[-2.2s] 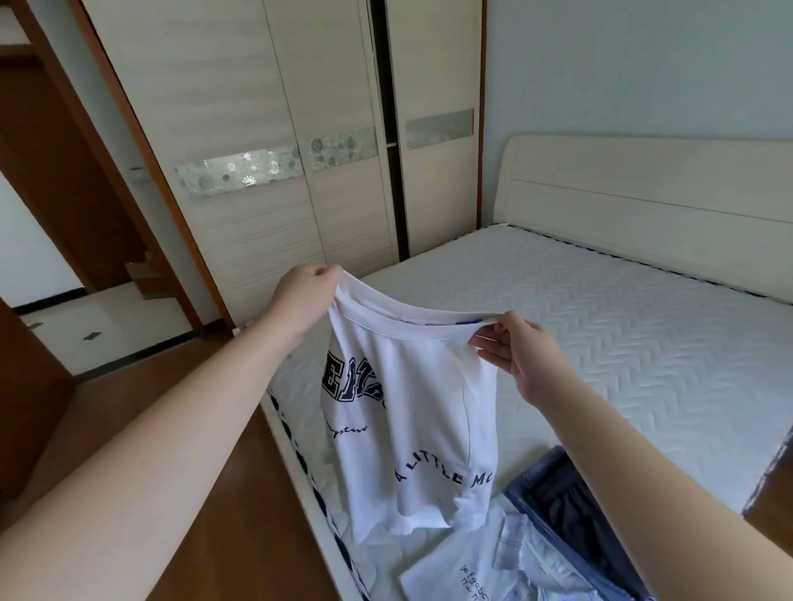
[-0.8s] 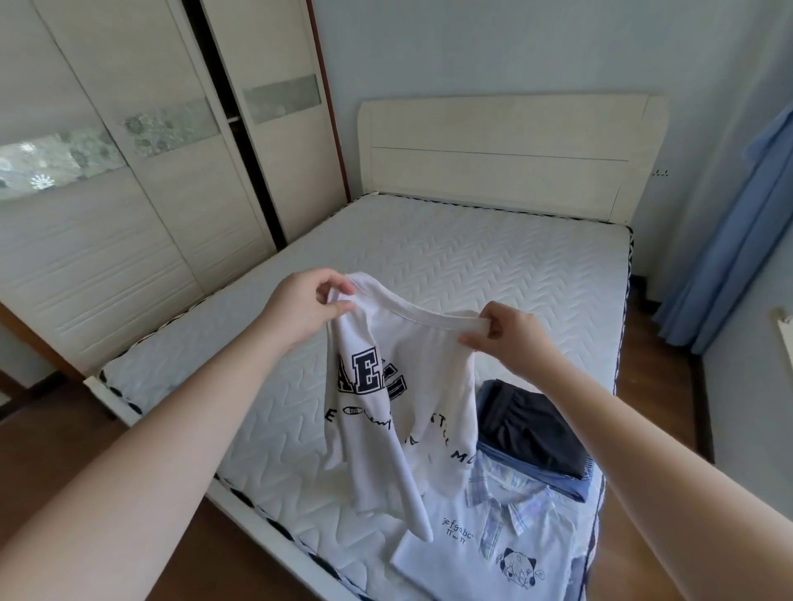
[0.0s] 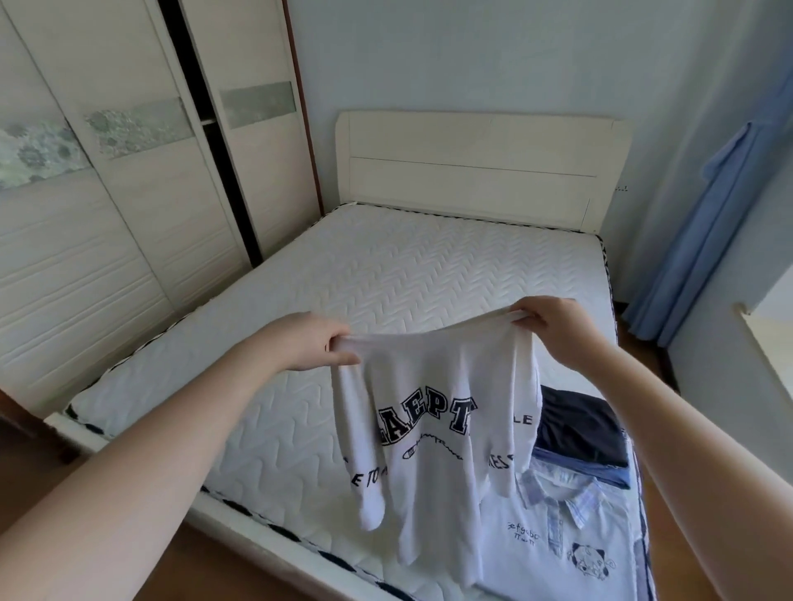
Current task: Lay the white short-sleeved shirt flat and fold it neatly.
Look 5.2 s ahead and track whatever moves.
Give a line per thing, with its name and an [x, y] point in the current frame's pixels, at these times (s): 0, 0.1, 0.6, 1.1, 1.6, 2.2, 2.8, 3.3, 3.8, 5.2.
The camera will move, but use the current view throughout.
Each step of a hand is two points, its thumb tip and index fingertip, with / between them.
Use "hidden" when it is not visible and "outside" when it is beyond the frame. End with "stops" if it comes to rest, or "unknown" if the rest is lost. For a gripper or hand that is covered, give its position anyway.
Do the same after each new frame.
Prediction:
white printed short-sleeved T-shirt: [434, 440] [413, 431] [361, 359] [351, 333] [323, 294] [328, 293] [346, 300] [360, 310] [341, 313] [311, 325]
left hand: [357, 355]/[327, 350] [338, 327]/[314, 330] [325, 223]/[303, 236] [308, 258]/[306, 237] [297, 221]/[295, 206] [310, 205]/[305, 199] [368, 234]/[367, 228] [394, 240]/[385, 241] [377, 224]/[384, 229] [266, 232]/[266, 232]
right hand: [521, 318]/[510, 315] [509, 317]/[501, 314] [477, 268]/[479, 271] [457, 248]/[446, 249] [423, 230]/[430, 229] [431, 229]/[435, 221] [407, 208]/[398, 212] [424, 210]/[425, 218] [384, 255]/[372, 271] [402, 258]/[399, 266]

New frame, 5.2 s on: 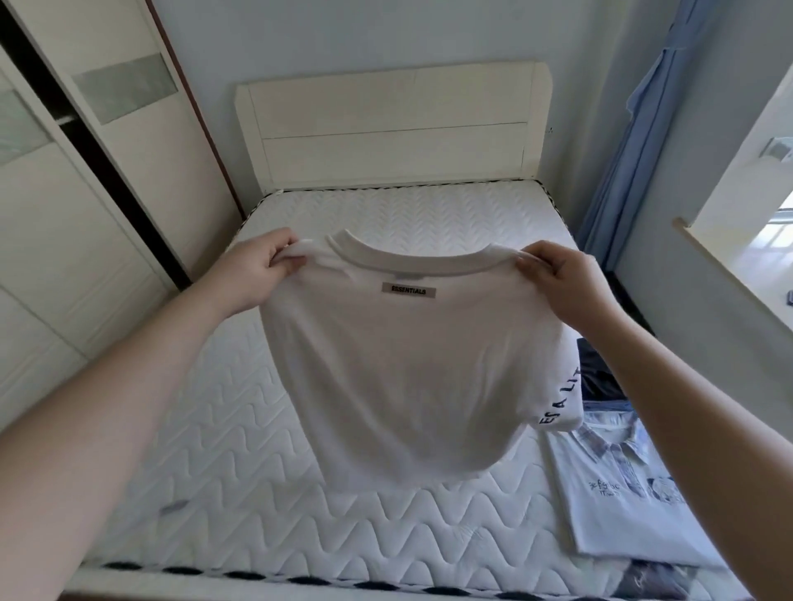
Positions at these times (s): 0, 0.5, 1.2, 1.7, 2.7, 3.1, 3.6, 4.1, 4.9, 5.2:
white printed short-sleeved T-shirt: [415, 366] [354, 375] [356, 346] [379, 337] [388, 373] [389, 376] [389, 372] stops
left hand: [304, 258]/[303, 258] [272, 282]/[255, 291] [310, 269]/[309, 267] [341, 262]/[337, 255] [371, 469]/[376, 463] [370, 486]/[370, 466] [341, 469]/[347, 458] [323, 468]/[316, 466] [290, 431]/[290, 434] [322, 447]/[309, 443]
right hand: [519, 255]/[516, 266] [447, 276]/[439, 277] [436, 270]/[436, 275] [426, 264]/[428, 249] [417, 483]/[415, 454] [444, 469]/[439, 455] [472, 446]/[473, 447] [461, 445]/[461, 446] [481, 435]/[472, 434] [484, 439]/[475, 440]

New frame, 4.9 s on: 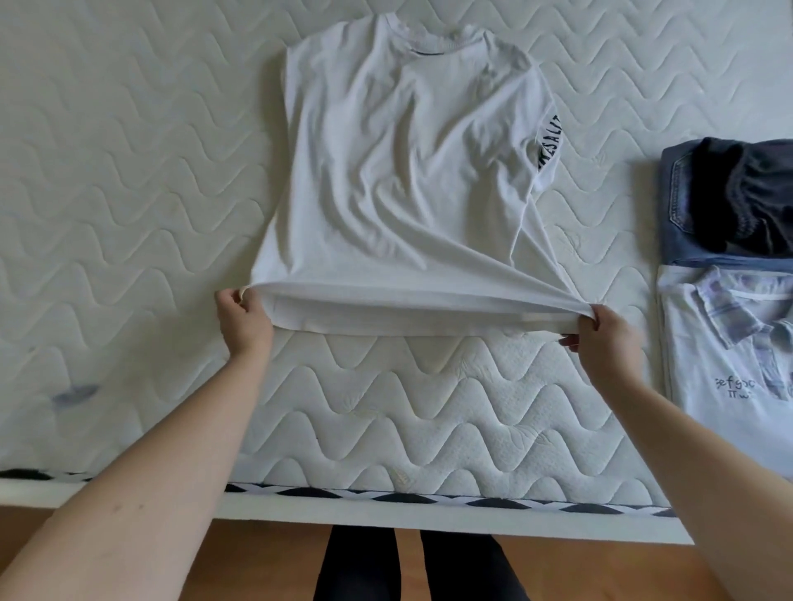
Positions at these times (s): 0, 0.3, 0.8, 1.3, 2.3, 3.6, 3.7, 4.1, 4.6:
white printed short-sleeved T-shirt: [409, 186] [415, 186] [418, 183] [421, 180] [535, 69] outside outside outside [418, 194]
left hand: [246, 294]/[245, 298] [305, 312]/[283, 304] [294, 300]/[290, 295] [215, 298]/[221, 285] outside unknown
right hand: [593, 321]/[572, 316] [588, 323]/[568, 321] [574, 323]/[565, 320] [649, 310]/[631, 294] outside unknown

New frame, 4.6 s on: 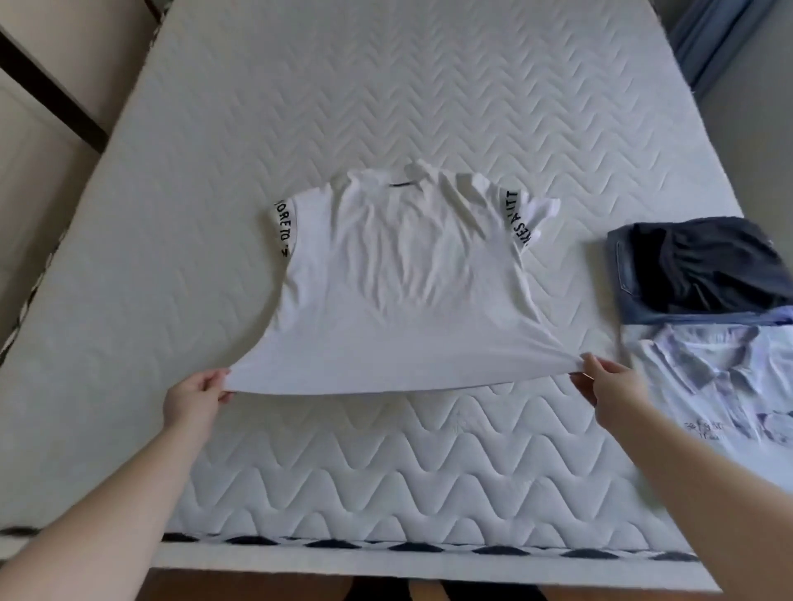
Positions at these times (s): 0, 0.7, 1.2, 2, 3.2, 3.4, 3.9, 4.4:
white printed short-sleeved T-shirt: [406, 285] [393, 352] [398, 369] [401, 377] [362, 357] [362, 357] [377, 355] [368, 348]
left hand: [222, 376]/[227, 374] [233, 476]/[236, 472] [236, 504]/[241, 500] [234, 532]/[230, 526] [218, 344]/[223, 326] [238, 307]/[242, 291] [272, 273]/[272, 253] [286, 245]/[284, 248]
right hand: [585, 357]/[582, 356] [564, 491]/[563, 483] [557, 523]/[557, 520] [552, 547]/[556, 526] [362, 352]/[377, 326] [344, 319]/[357, 297] [312, 288]/[313, 268] [312, 271]/[314, 258]

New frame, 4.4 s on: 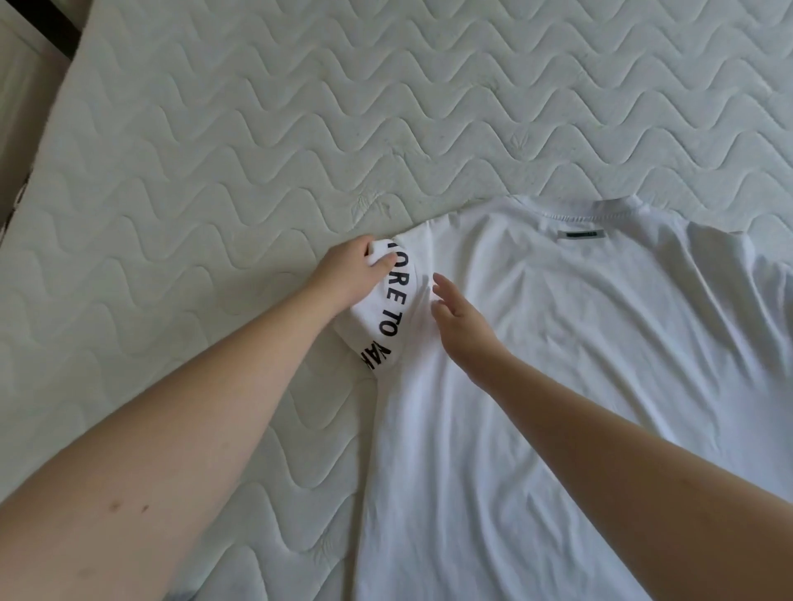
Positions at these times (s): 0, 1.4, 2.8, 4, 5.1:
white printed short-sleeved T-shirt: [564, 471] [564, 428] [555, 428] [561, 427] [594, 495]
left hand: [394, 254]/[385, 256] [326, 314]/[328, 318] [282, 312]/[289, 294] [265, 292]/[293, 300] [462, 273]/[481, 282]
right hand: [437, 303]/[433, 275] [340, 348]/[342, 348] [350, 365]/[349, 357] [374, 374]/[377, 332] [512, 288]/[467, 283]

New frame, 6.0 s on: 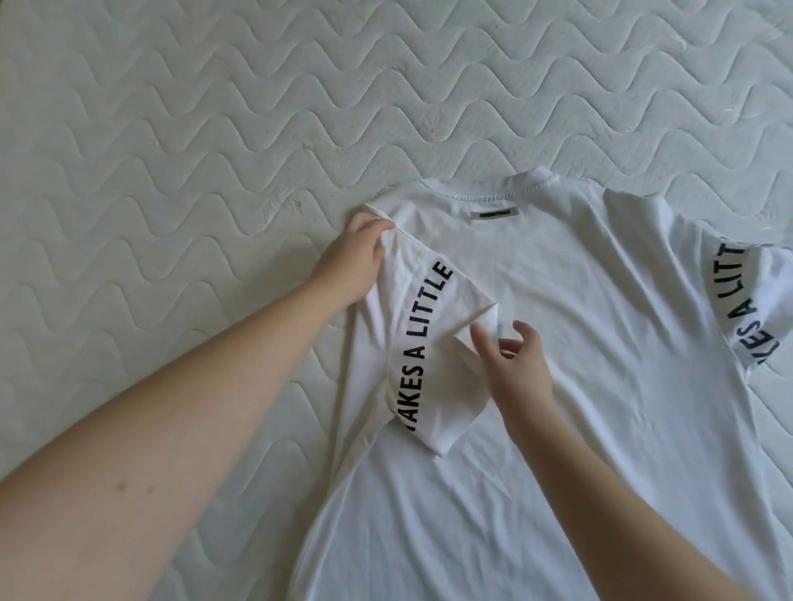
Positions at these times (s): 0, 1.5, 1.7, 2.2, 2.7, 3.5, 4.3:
white printed short-sleeved T-shirt: [520, 465] [537, 458] [543, 484] [550, 510] [567, 490] [572, 524] [576, 562]
left hand: [375, 246]/[388, 227] [391, 232]/[391, 202] [396, 277]/[384, 260] [382, 449]/[362, 467] outside outside outside
right hand: [479, 322]/[508, 319] [549, 336]/[561, 337] [505, 381]/[521, 393] [524, 397]/[538, 409] [412, 581]/[398, 570] outside outside

